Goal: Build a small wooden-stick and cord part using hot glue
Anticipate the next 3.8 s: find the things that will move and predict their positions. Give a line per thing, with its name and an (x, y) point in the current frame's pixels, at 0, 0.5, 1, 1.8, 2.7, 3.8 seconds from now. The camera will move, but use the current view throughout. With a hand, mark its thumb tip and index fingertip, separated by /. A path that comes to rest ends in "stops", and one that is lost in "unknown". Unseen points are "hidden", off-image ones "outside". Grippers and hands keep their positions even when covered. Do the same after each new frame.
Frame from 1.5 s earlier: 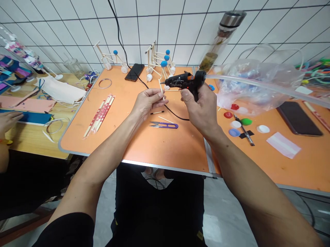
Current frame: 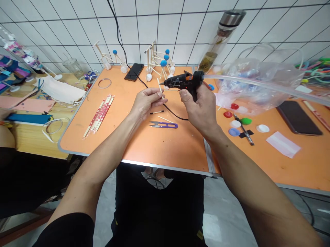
left hand: (166, 92)/(162, 92) (165, 93)/(161, 91) (164, 92)/(161, 90) (163, 92)/(160, 91) (162, 92)/(157, 90) (160, 88)/(157, 90)

